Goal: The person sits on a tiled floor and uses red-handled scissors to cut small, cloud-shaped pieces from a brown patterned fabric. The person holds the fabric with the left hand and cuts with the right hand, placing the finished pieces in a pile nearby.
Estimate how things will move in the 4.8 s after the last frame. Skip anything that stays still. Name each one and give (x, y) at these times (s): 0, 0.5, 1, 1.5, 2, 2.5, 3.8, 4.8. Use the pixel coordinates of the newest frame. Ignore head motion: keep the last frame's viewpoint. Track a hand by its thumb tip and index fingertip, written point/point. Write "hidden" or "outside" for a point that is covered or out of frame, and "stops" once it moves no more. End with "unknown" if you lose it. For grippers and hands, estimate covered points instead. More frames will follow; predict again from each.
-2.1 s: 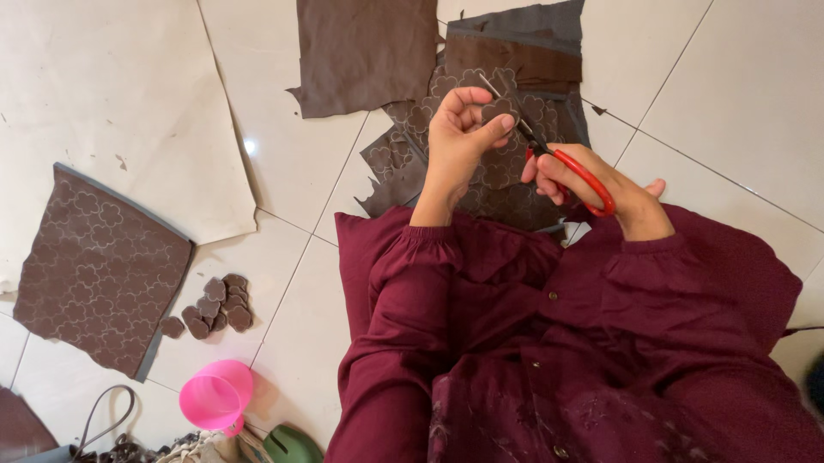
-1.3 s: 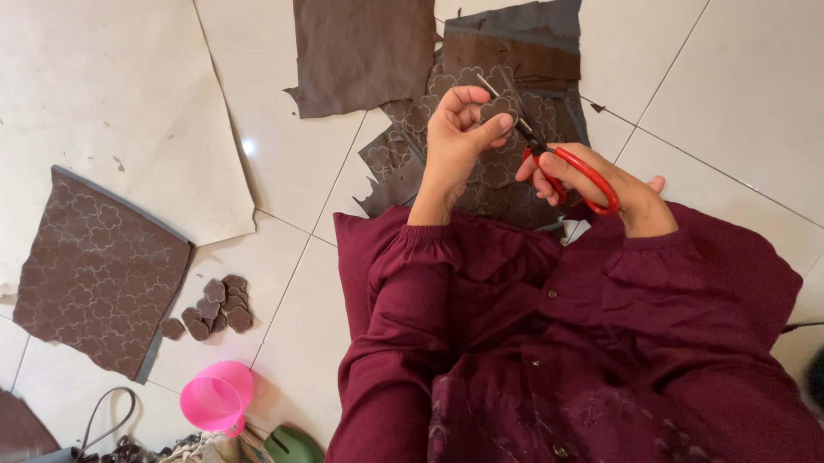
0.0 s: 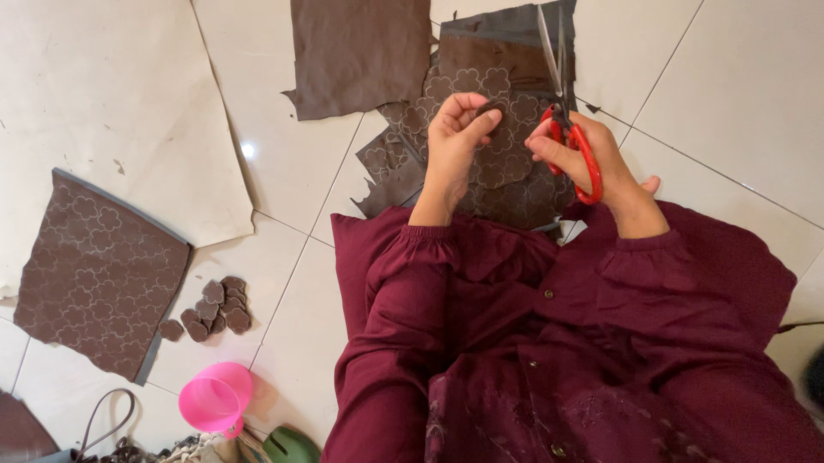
red-handled scissors: (561, 116) (625, 113) (603, 127) (590, 136) (572, 146) (521, 172) (514, 176) (518, 187)
small brown fabric cutout: (491, 113) (569, 144) (548, 163) (532, 163) (499, 145) (484, 138) (476, 134) (479, 143)
left hand: (495, 110)/(486, 98) (550, 145)/(547, 148) (531, 165)/(535, 153) (528, 184)/(524, 160) (503, 160)/(496, 139) (492, 147)/(484, 122) (487, 139)/(474, 123) (491, 147)/(481, 128)
right hand: (534, 141)/(535, 143) (583, 143)/(592, 140) (565, 157)/(570, 155) (550, 163)/(554, 143) (548, 169)/(540, 162) (514, 190)/(506, 196) (515, 191)/(504, 208) (538, 205)/(504, 215)

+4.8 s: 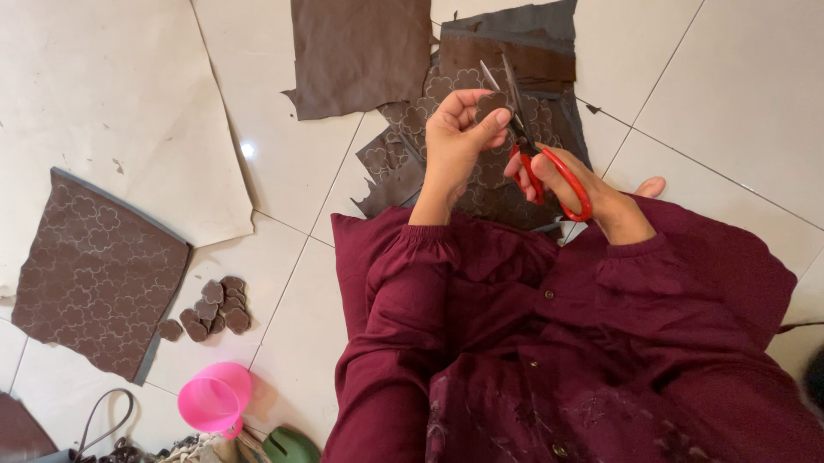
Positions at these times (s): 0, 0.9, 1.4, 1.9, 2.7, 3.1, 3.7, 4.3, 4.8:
red-handled scissors: (527, 145) (530, 149) (528, 152) (554, 127) (594, 128) (582, 132) (550, 161) (557, 172) (573, 172)
small brown fabric cutout: (492, 108) (495, 111) (494, 118) (502, 119) (542, 141) (521, 140) (522, 152) (529, 162) (536, 176)
left hand: (503, 111)/(493, 95) (505, 114)/(496, 98) (506, 120)/(497, 106) (507, 127)/(513, 105) (536, 146)/(535, 131) (518, 140)/(517, 114) (519, 157)/(506, 130) (524, 164)/(516, 145) (532, 169)/(524, 151)
right hand: (545, 156)/(513, 176) (547, 159)/(522, 182) (553, 165)/(526, 187) (536, 148)/(531, 145) (557, 143)/(558, 141) (562, 141)/(554, 136) (550, 185)/(562, 170) (562, 192)/(576, 186) (556, 180)/(563, 173)

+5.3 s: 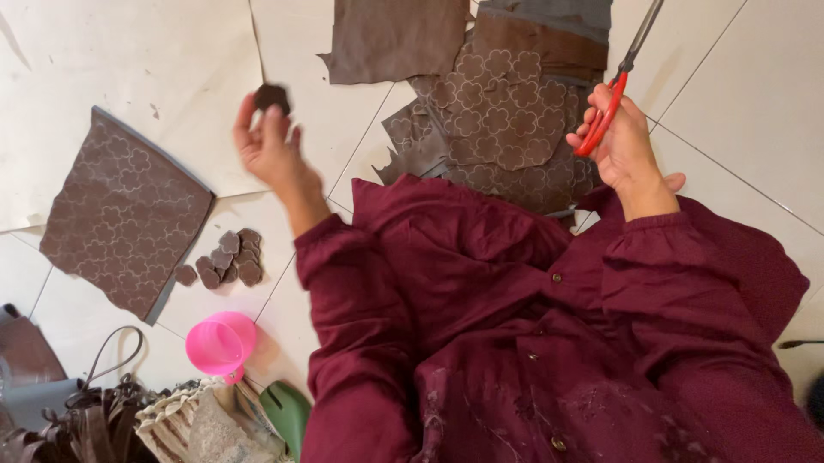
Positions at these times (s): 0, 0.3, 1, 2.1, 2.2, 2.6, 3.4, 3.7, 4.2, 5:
red-handled scissors: (624, 69) (625, 75) (625, 77) (582, 146) (594, 147) (568, 144) (553, 141) stops
small brown fabric cutout: (272, 99) (205, 267) (205, 287) stops
brown patterned fabric sheet: (496, 108) (496, 108) (498, 107) (472, 16) (473, 19) (498, 25) (511, 48) (515, 52) (523, 58) (525, 59)
left hand: (269, 104)/(245, 93) (209, 249)/(177, 249) (456, 96)/(439, 67) (489, 79)/(474, 84) (492, 80)/(475, 86) (510, 88)/(497, 83) (525, 110)/(512, 92) (525, 117)/(521, 96) (529, 124)/(528, 111) (524, 127)/(518, 108)
right hand: (600, 85)/(591, 95) (592, 87)/(591, 96) (587, 86)/(586, 93) (578, 181)/(578, 169) (589, 184)/(589, 169) (561, 181)/(564, 170) (563, 170)/(544, 166) (565, 173)/(543, 170) (585, 175)/(540, 169) (599, 173)/(556, 180)

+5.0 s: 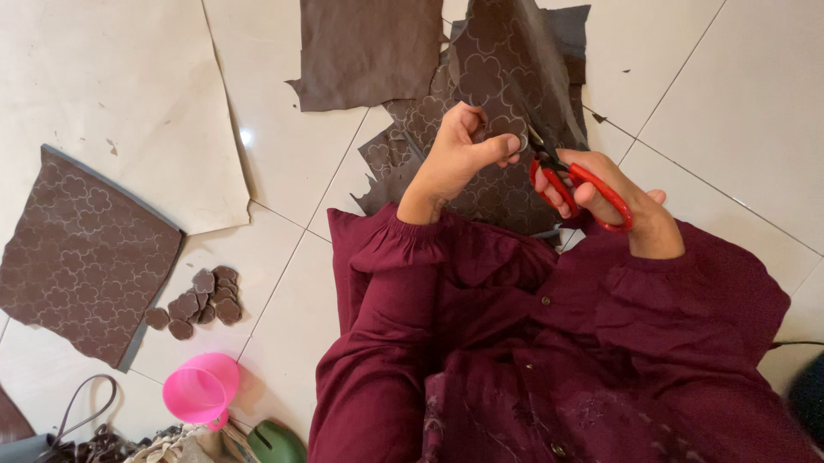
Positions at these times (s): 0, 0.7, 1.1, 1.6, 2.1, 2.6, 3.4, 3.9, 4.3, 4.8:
left hand: (513, 139)/(506, 118) (503, 116)/(496, 66) (505, 118)/(495, 48) (507, 115)/(486, 45) (506, 129)/(489, 46) (513, 126)/(485, 42) (512, 129)/(486, 42) (514, 129)/(485, 40) (514, 126)/(486, 39) (506, 138)/(494, 45)
right hand: (594, 190)/(547, 192) (557, 180)/(530, 178) (574, 187)/(541, 186) (552, 193)/(532, 181) (578, 194)/(540, 190) (581, 200)/(535, 189) (578, 197)/(535, 191) (571, 197)/(530, 188) (569, 199)/(533, 190) (589, 194)/(555, 195)

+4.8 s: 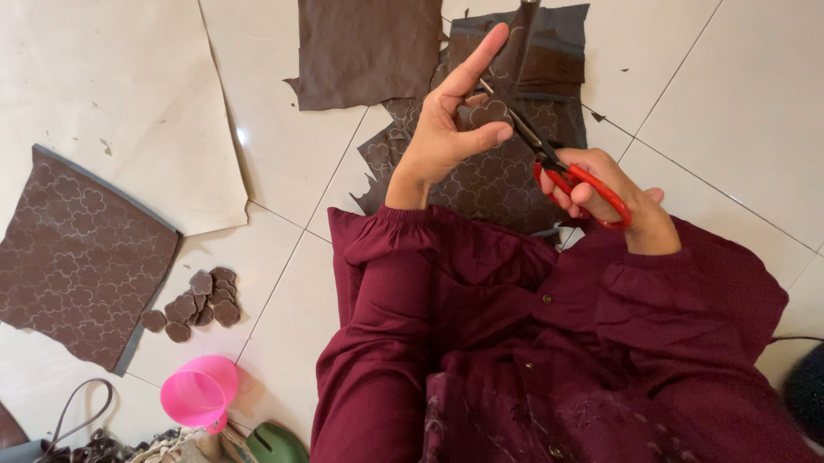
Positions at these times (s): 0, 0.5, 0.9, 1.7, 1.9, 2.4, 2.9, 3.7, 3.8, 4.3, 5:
red-handled scissors: (547, 157) (553, 157) (562, 168) (563, 176) (564, 176) (567, 176) (594, 115) (547, 118) (538, 127) (529, 140) (537, 139)
brown patterned fabric sheet: (515, 62) (519, 65) (529, 77) (543, 91) (543, 91) (544, 92) (503, 92) stops
small brown fabric cutout: hidden hidden hidden hidden hidden (483, 142) (494, 106) (503, 114) (499, 110) (497, 110) (500, 117)
left hand: (507, 136)/(494, 43) (504, 141)/(501, 44) (500, 157)/(513, 60) (495, 169)/(523, 82) (497, 170)/(523, 83) (499, 167)/(522, 78) (513, 107)/(491, 66) (503, 113)/(501, 103) (499, 109)/(498, 99) (503, 109)/(499, 97) (507, 114)/(503, 117)
right hand: (590, 192)/(554, 193) (595, 193)/(561, 196) (603, 197)/(574, 204) (615, 199)/(579, 216) (613, 199)/(580, 215) (608, 200)/(588, 212) (567, 153)/(560, 142) (531, 150)/(533, 141) (528, 156)/(529, 145) (527, 171)/(516, 156) (535, 168)/(523, 158)

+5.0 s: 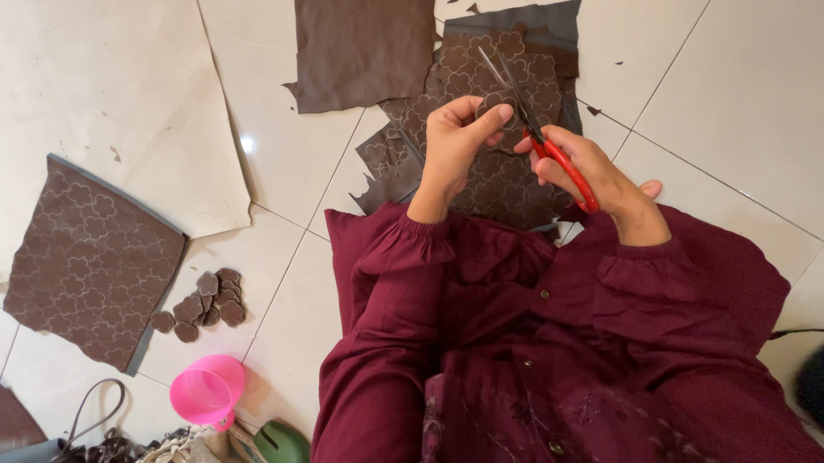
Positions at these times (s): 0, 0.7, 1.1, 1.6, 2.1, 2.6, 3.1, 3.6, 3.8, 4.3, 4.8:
red-handled scissors: (534, 132) (541, 139) (543, 144) (543, 144) (570, 101) (582, 88) (611, 69) (552, 93) (554, 97) (567, 96) (573, 94)
small brown fabric cutout: (497, 112) (496, 118) (494, 122) (490, 121) (509, 109) (537, 122) (517, 115) (486, 97) (487, 94) (527, 117) (527, 120)
left hand: (504, 109)/(500, 111) (505, 115)/(502, 119) (505, 122)/(497, 127) (501, 119)/(492, 128) (503, 110)/(496, 103) (502, 106)/(519, 118) (512, 108)/(513, 92) (478, 90)/(474, 79) (481, 93)/(472, 82) (509, 109)/(513, 98) (508, 108)/(512, 110)
right hand: (532, 161)/(522, 152) (555, 171)/(533, 170) (561, 177)/(552, 182) (554, 168)/(561, 184) (537, 138)/(547, 130) (545, 126)/(563, 104) (564, 95)/(576, 82) (530, 118)/(529, 112) (527, 116)/(530, 110) (528, 124)/(547, 100) (533, 119)/(552, 95)

